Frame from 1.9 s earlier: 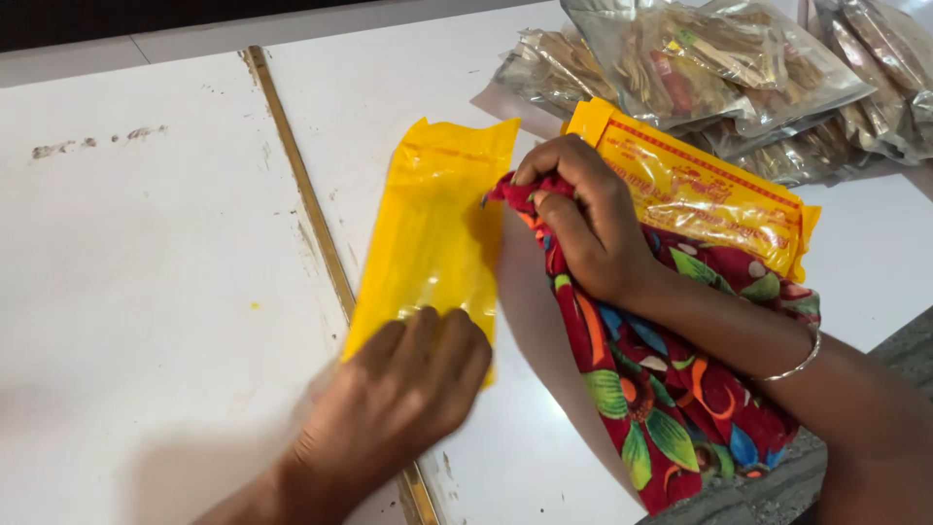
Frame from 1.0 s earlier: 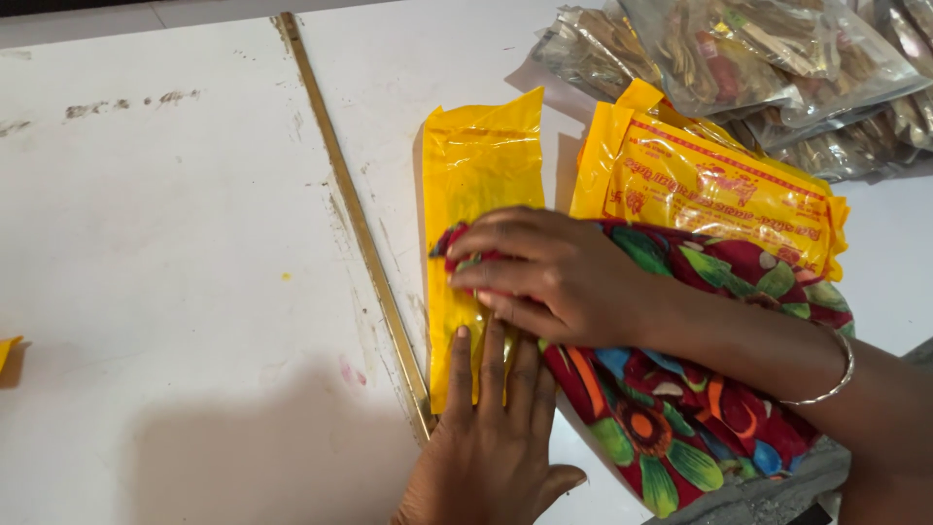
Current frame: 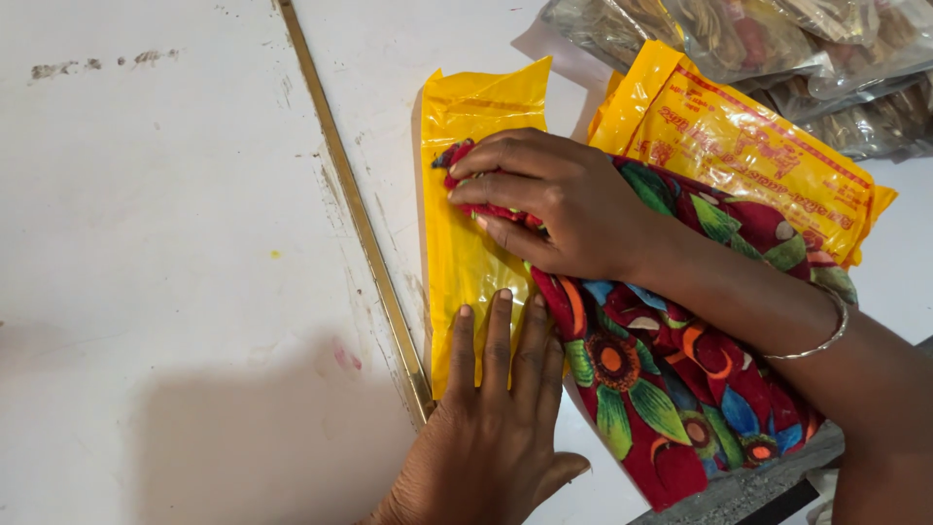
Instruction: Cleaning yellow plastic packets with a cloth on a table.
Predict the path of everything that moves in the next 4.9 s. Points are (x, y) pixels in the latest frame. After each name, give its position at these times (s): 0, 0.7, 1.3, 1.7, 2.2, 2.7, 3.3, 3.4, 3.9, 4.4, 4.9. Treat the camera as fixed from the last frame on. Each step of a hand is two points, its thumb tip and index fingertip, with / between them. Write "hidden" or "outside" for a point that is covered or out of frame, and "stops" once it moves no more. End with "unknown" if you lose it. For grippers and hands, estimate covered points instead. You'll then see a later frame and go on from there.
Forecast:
red floral cloth: (671, 335) (671, 336) (667, 324) (662, 321) (669, 336) (658, 318) (658, 316) (659, 316) (664, 322) stops
yellow plastic packet with red print: (485, 233) (492, 228) (491, 225) (486, 224) (490, 221) (487, 220) (489, 221) (489, 221) (489, 220) stops
left hand: (586, 468)/(549, 337) (587, 467)/(546, 342) (587, 457)/(549, 335) (584, 456)/(545, 333) (586, 456)/(537, 343) (586, 454)/(550, 327) (588, 455)/(552, 328) (587, 457)/(549, 327) (585, 456)/(551, 330) (527, 369)/(519, 298) (515, 358)/(503, 294)
right hand: (482, 222)/(456, 195) (472, 268)/(459, 249) (480, 208)/(464, 176) (483, 214)/(460, 185) (482, 290)/(468, 273) (487, 190)/(470, 146) (494, 185)/(475, 142) (492, 188)/(476, 147) (484, 218)/(472, 172) (474, 229)/(473, 194) (479, 250)/(475, 217)

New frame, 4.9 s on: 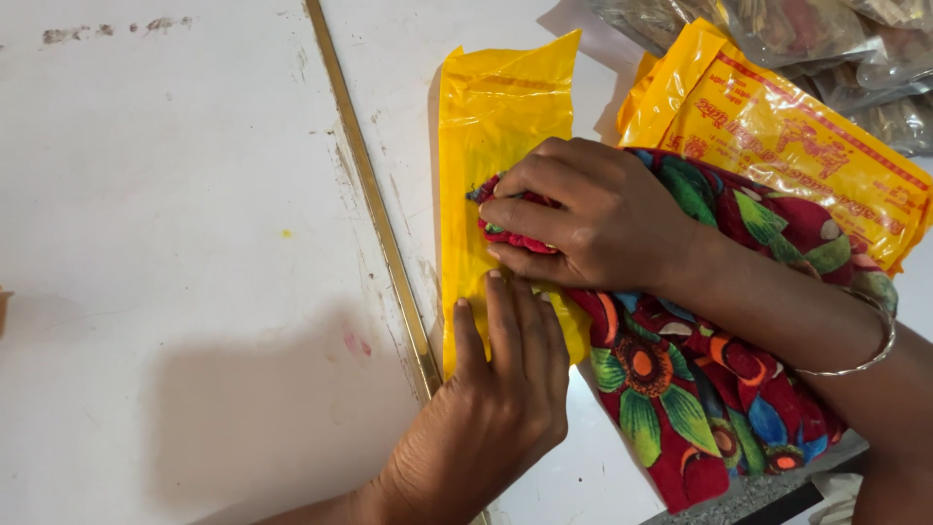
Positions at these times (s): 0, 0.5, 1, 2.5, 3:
red floral cloth: (694, 335) (700, 338) (716, 368) (677, 346) (683, 339)
yellow plastic packet with red print: (510, 209) (441, 175) (257, 7) (778, 132) (855, 84)
left hand: (531, 360)/(520, 293) (455, 300)/(451, 243) (180, 26)/outside (630, 172)/(618, 63) (750, 109)/(733, 24)
right hand: (497, 246)/(494, 212) (526, 216)/(532, 162) (480, 302)/(457, 276) (466, 385)/(440, 372) (462, 395)/(438, 373)

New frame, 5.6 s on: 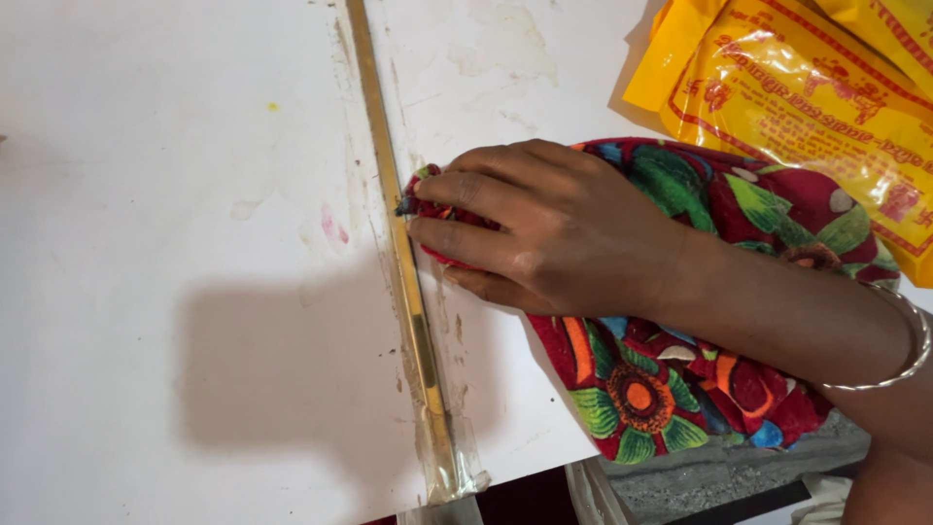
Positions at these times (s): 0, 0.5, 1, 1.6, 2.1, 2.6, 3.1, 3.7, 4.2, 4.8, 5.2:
red floral cloth: (685, 314) (651, 330) (686, 332) (721, 342) (769, 310) (713, 325) (708, 340) (709, 348) (755, 333) (752, 308) (745, 303)
yellow plastic packet with red print: hidden hidden (290, 39) (326, 241) (431, 219) (549, 206) (552, 219) (564, 207) (541, 227) stops
right hand: (446, 268)/(423, 226) (448, 275)/(410, 238) (496, 221)/(500, 127) (516, 217)/(487, 159) (666, 190)/(588, 65) (508, 180)/(516, 121) (543, 200)/(535, 128) (521, 303)/(469, 257) (596, 180)/(570, 132) (619, 143)/(596, 91) (617, 143)/(591, 87)

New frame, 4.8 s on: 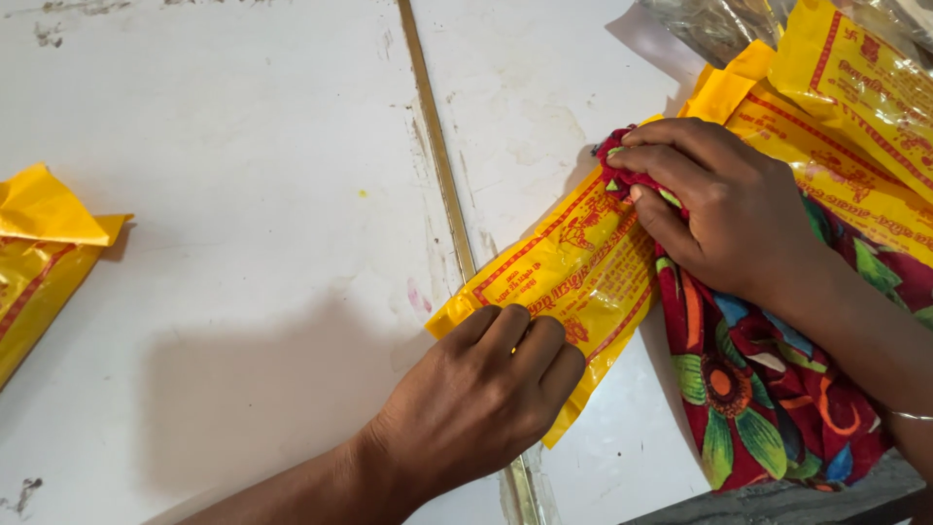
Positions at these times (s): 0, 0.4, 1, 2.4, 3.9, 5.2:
red floral cloth: (758, 328) (752, 325) (751, 325) (733, 331) (824, 307) (765, 345)
yellow plastic packet with red print: (580, 265) (579, 266) (578, 266) (580, 261) (541, 227) (564, 250)
left hand: (540, 385)/(534, 375) (539, 382)/(536, 376) (544, 376)/(537, 369) (556, 365)/(547, 358) (464, 234)/(458, 226) (506, 372)/(534, 323)
right hand: (637, 196)/(618, 156) (635, 196)/(615, 153) (631, 200)/(612, 155) (606, 233)/(589, 192) (796, 169)/(859, 86) (564, 317)/(539, 271)

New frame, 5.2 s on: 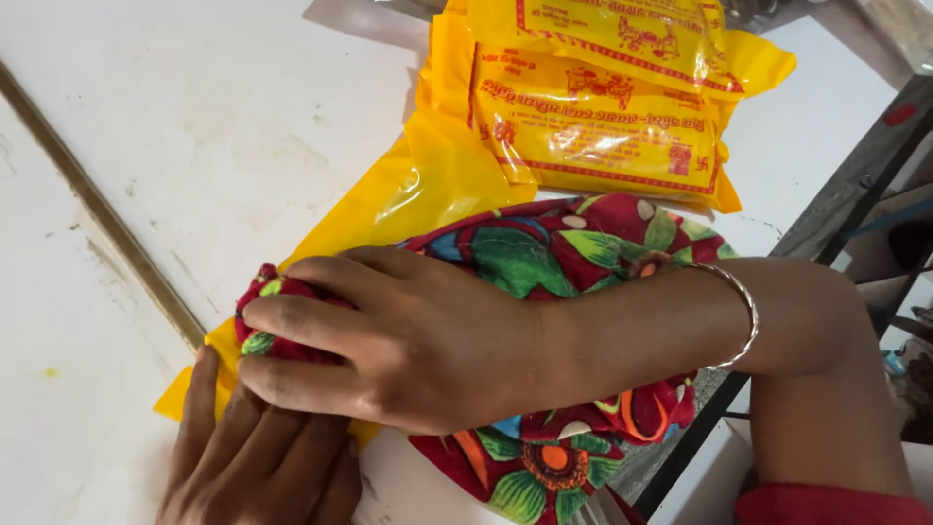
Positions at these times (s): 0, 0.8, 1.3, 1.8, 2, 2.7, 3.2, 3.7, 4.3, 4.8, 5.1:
red floral cloth: (532, 328) (551, 328) (546, 334) (540, 333) (539, 335) (549, 333) (553, 332) (554, 330) (555, 330) (555, 327) (556, 320)
left hand: (337, 444)/(344, 379) (335, 439)/(306, 421) (334, 438)/(305, 428) (334, 429)/(323, 409) (326, 449)/(335, 426) (342, 445)/(333, 433) (353, 436)/(329, 435) stops
right hand: (322, 396)/(256, 369) (349, 398)/(304, 364) (359, 449)/(334, 424) (370, 430)/(361, 407) (357, 404)/(338, 377) (358, 347)/(342, 324) (363, 343)/(348, 319) (362, 342)/(347, 319) (362, 346)/(346, 319) (364, 332)/(349, 308) (371, 312)/(349, 277)

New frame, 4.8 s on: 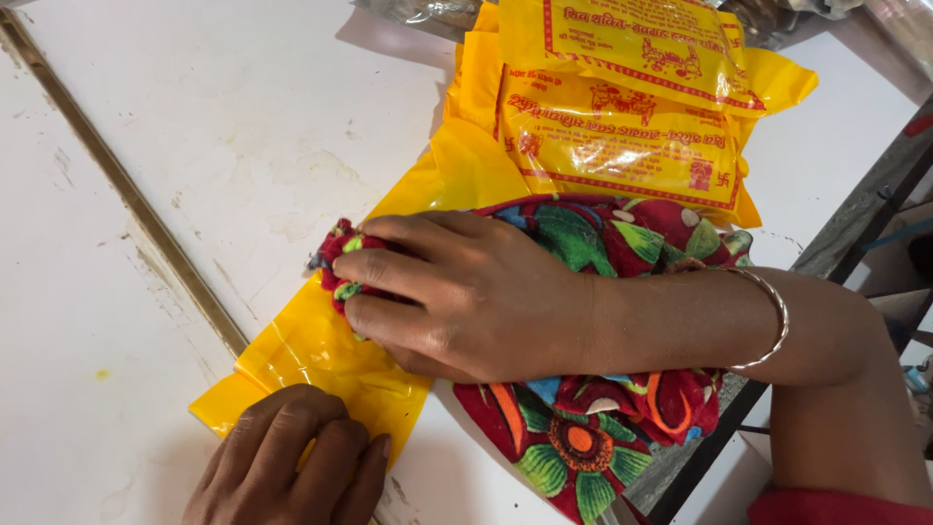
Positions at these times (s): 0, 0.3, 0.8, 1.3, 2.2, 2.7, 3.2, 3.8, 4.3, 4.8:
red floral cloth: (569, 324) (570, 318) (570, 317) (566, 346) (575, 318) (577, 322) (577, 347) (592, 312) (596, 300) (584, 322)
yellow plastic packet with red print: (376, 289) (372, 288) (372, 288) (378, 288) (376, 287) (389, 283) (400, 285) (396, 289) (379, 295) (381, 291)
left hand: (372, 433)/(350, 432) (370, 434)/(349, 435) (373, 432)/(349, 435) (369, 446)/(377, 417) (371, 443)/(363, 416) (408, 443)/(380, 421) (409, 444)/(383, 407) (439, 429)/(391, 424) (406, 422)/(385, 362) (401, 420)/(378, 355)
right hand: (383, 332)/(370, 308) (390, 312)/(369, 278) (394, 306)/(368, 267) (389, 423)/(346, 391) (403, 286)/(361, 246) (399, 298)/(362, 257) (395, 390)/(345, 353) (422, 283)/(375, 245) (430, 263)/(383, 224) (416, 373)/(354, 338)

